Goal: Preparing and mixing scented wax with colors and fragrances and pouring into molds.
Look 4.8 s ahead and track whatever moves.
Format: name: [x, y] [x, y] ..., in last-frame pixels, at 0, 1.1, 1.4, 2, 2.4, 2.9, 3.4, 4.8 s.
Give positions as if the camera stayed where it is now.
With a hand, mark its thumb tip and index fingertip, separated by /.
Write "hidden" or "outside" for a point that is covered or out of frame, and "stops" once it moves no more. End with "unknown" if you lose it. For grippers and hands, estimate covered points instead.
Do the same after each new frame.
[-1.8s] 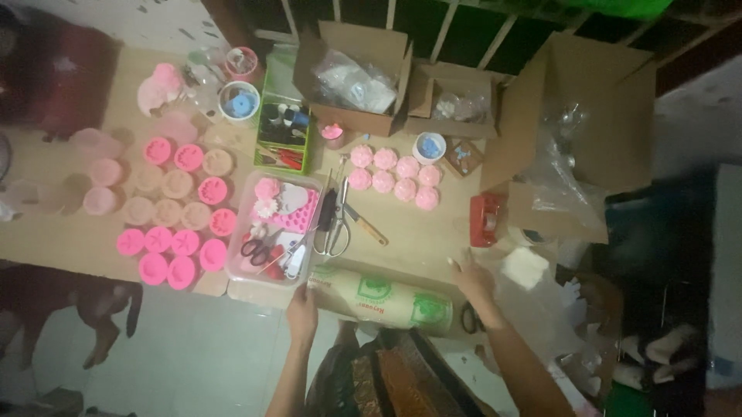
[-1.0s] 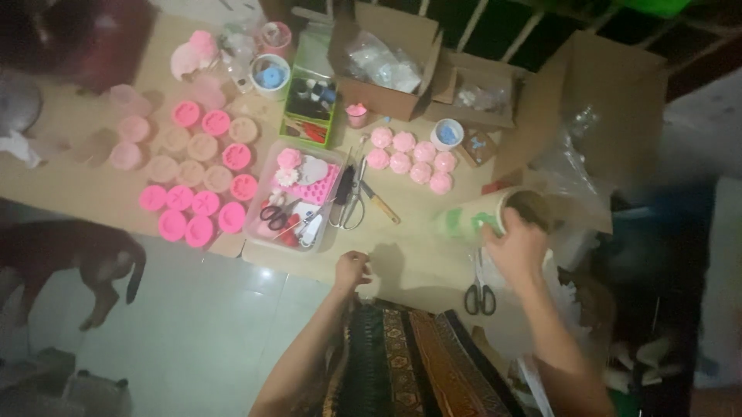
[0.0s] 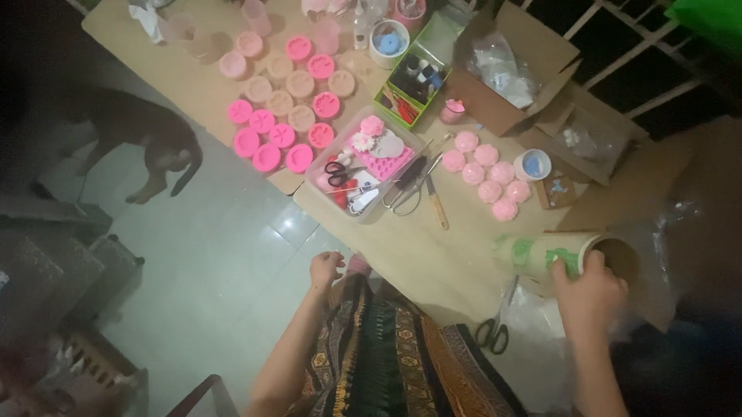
roll of plastic wrap with green print: [562, 257] [553, 294] stops
pink flower-shaped wax candle: [371, 125] [380, 129] [422, 142] [398, 114] [389, 134] [379, 129] stops
small cup of yellow wax: [191, 37] [191, 37] [191, 37] [191, 37] [191, 37] [191, 37] [191, 37] [228, 61]
left hand: [338, 255]/[341, 256] [245, 161]/[246, 160] [249, 154]/[250, 154] [262, 148]/[263, 148] [231, 149]/[233, 146] [207, 158]/[209, 154] [212, 165]/[213, 174] [230, 70]/[231, 50]
right hand: [557, 262]/[585, 265] [367, 134]/[392, 138] [417, 145]/[424, 151] [395, 134]/[421, 128] [389, 154]/[412, 150] [364, 162]/[370, 156] [370, 134]/[375, 128] [201, 36]/[207, 31]

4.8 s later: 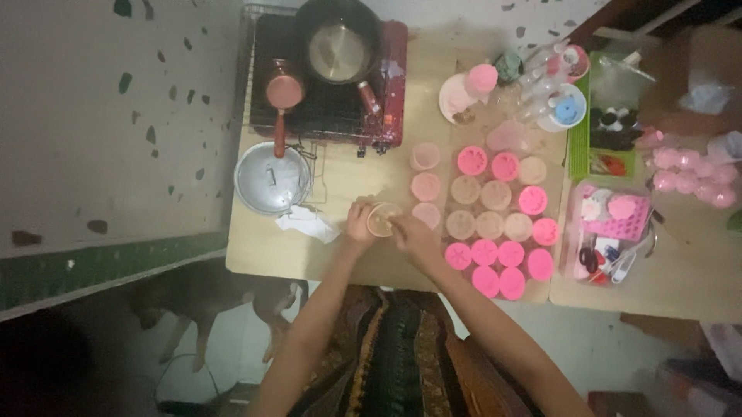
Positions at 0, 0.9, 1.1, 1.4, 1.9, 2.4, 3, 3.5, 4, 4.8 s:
long metal spoon: [388, 221] [387, 223] [385, 226] [385, 225] [391, 231] [404, 247] [403, 247] [391, 241] [387, 231] [389, 223]
left hand: [387, 224]/[376, 206] [381, 231]/[374, 200] stops
right hand: [394, 231]/[392, 221] [396, 232]/[391, 224] [397, 233]/[393, 222] [394, 234]/[390, 226] [399, 242]/[397, 230] [417, 282]/[413, 268] [411, 277]/[411, 265] [397, 263]/[399, 251] [393, 241]/[392, 229] [399, 236]/[396, 223]

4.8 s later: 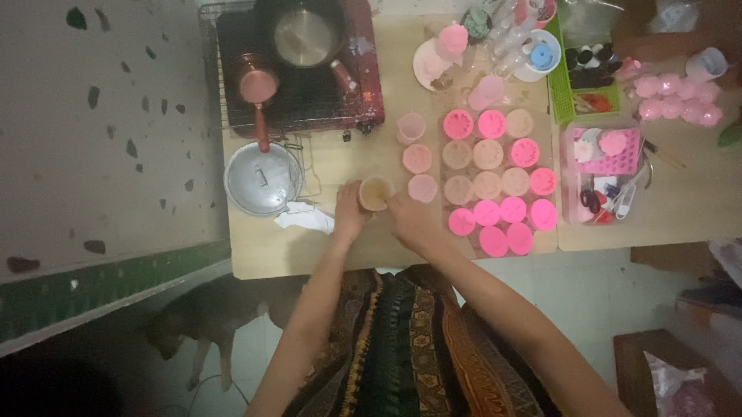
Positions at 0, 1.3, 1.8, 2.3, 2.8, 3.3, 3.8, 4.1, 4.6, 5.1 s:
long metal spoon: [384, 198] [392, 181] stops
clear fragrance bottle with white label: [509, 63] [509, 63] [510, 54] [540, 22] [545, 107] [451, 209] [405, 258] [400, 259] [419, 251] [439, 200]
translucent pink measuring cup: [487, 93] [487, 93] [487, 93] [487, 93] [487, 93] [466, 76] [447, 61] [446, 77] [498, 59] [491, 63]
left hand: [373, 210]/[362, 180] [364, 224]/[358, 222] [370, 258]/[368, 255] [373, 260]/[372, 259] [534, 156]/[510, 122] [479, 204]/[445, 188] [430, 244]/[409, 246] [427, 247]/[404, 250] [438, 240]/[414, 240] [451, 212]/[433, 192]
right hand: [396, 208]/[391, 197] [493, 153]/[494, 143] [521, 59]/[520, 39] outside [579, 83]/[572, 68] [449, 80]/[438, 72] [458, 75]/[454, 76] [460, 96]/[455, 90] [496, 69]/[502, 47] [457, 188]/[458, 181]

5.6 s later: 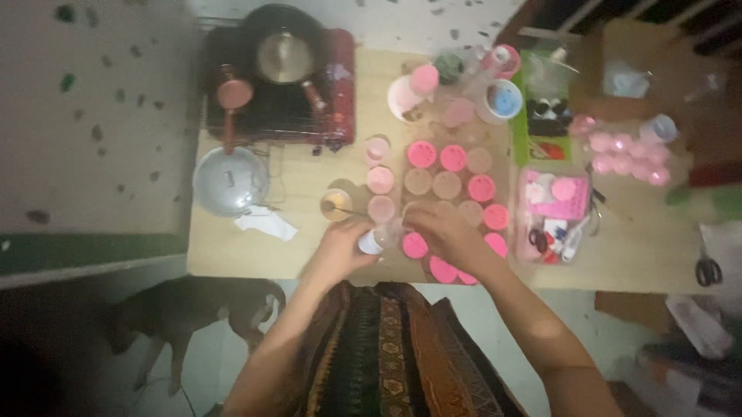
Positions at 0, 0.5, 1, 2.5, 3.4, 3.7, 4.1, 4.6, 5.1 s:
long metal spoon: [344, 210] [344, 210] [344, 210] [368, 221] [367, 221] [367, 222] [366, 223] [366, 223] [353, 230]
clear fragrance bottle with white label: [374, 240] [310, 265] [293, 238] [304, 206] [306, 206] [307, 206] [306, 206] [307, 206] [299, 212]
left hand: [377, 261]/[374, 229] [326, 271]/[307, 255] [308, 247]/[288, 228] [290, 213]/[299, 192] [288, 208]/[301, 188] [288, 207]/[301, 188] [288, 207]/[301, 189] [288, 209]/[300, 191] [299, 225]/[300, 201]
right hand: [421, 235]/[409, 224] [496, 193]/[498, 191] [384, 232]/[391, 205] [413, 225]/[405, 228] [412, 222]/[404, 222] [409, 223]/[401, 224] [409, 223]/[398, 226] [410, 224]/[401, 228] [381, 244]/[378, 237]

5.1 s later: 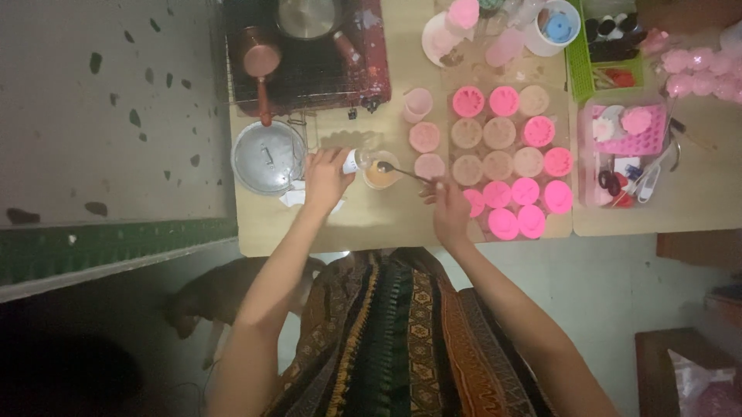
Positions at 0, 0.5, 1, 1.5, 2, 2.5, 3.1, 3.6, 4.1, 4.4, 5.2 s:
long metal spoon: [408, 174] [402, 188] [426, 172] [424, 172] [425, 172] [423, 172] [425, 175] [414, 180] [402, 188] [407, 185] [425, 175]
clear fragrance bottle with white label: [350, 161] [349, 161] [357, 158] [362, 154] [363, 153] [365, 154] [358, 165] [357, 165] [354, 166] [352, 166] [362, 161]
left hand: [351, 175]/[350, 150] [348, 175]/[346, 151] [347, 169]/[354, 142] [347, 157]/[357, 137] [346, 156]/[359, 135] [347, 156]/[360, 135] [354, 179]/[356, 154] [358, 178]/[354, 155] [355, 181]/[349, 157] [353, 180]/[349, 156] [351, 169]/[360, 144]
right hand: [439, 185]/[435, 179] [423, 221]/[419, 210] [472, 175]/[462, 174] [469, 172]/[458, 171] [467, 170]/[456, 170] [468, 171]/[455, 171] [470, 175]/[459, 175] [448, 187]/[440, 183] [423, 218]/[419, 207] [434, 210]/[429, 202] [473, 172]/[459, 173]

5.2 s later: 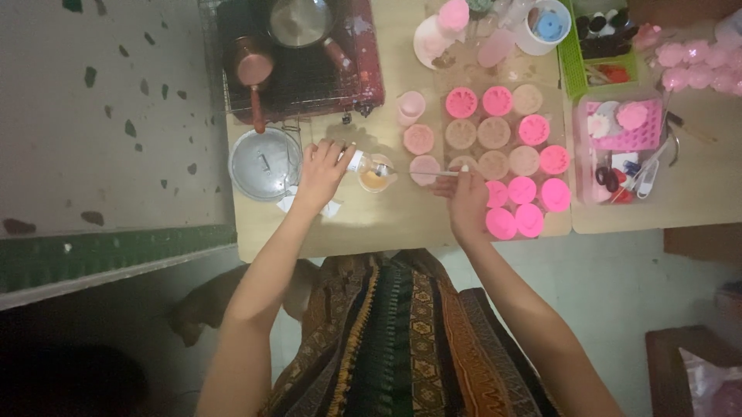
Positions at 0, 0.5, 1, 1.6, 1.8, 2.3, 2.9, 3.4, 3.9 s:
long metal spoon: [417, 173] [418, 171] [418, 171] [417, 173] [412, 176] [398, 184] [396, 187] [378, 174] [379, 173]
clear fragrance bottle with white label: [355, 161] [359, 160] [359, 161] [351, 167] [352, 168] [352, 168] [350, 166] [336, 188] [329, 198]
left hand: [344, 168]/[352, 144] [343, 164]/[355, 142] [341, 165]/[353, 143] [346, 181]/[349, 155] [349, 181]/[349, 157] [351, 182]/[348, 157] [352, 179]/[346, 154] [348, 196]/[331, 176] [344, 206]/[323, 185]
right hand: [464, 168]/[451, 169] [463, 166]/[450, 170] [462, 166]/[450, 167] [460, 168]/[450, 170] [454, 173]/[444, 177] [423, 212]/[415, 200] [415, 206]/[408, 195] [389, 190]/[378, 175] [386, 185]/[377, 176]

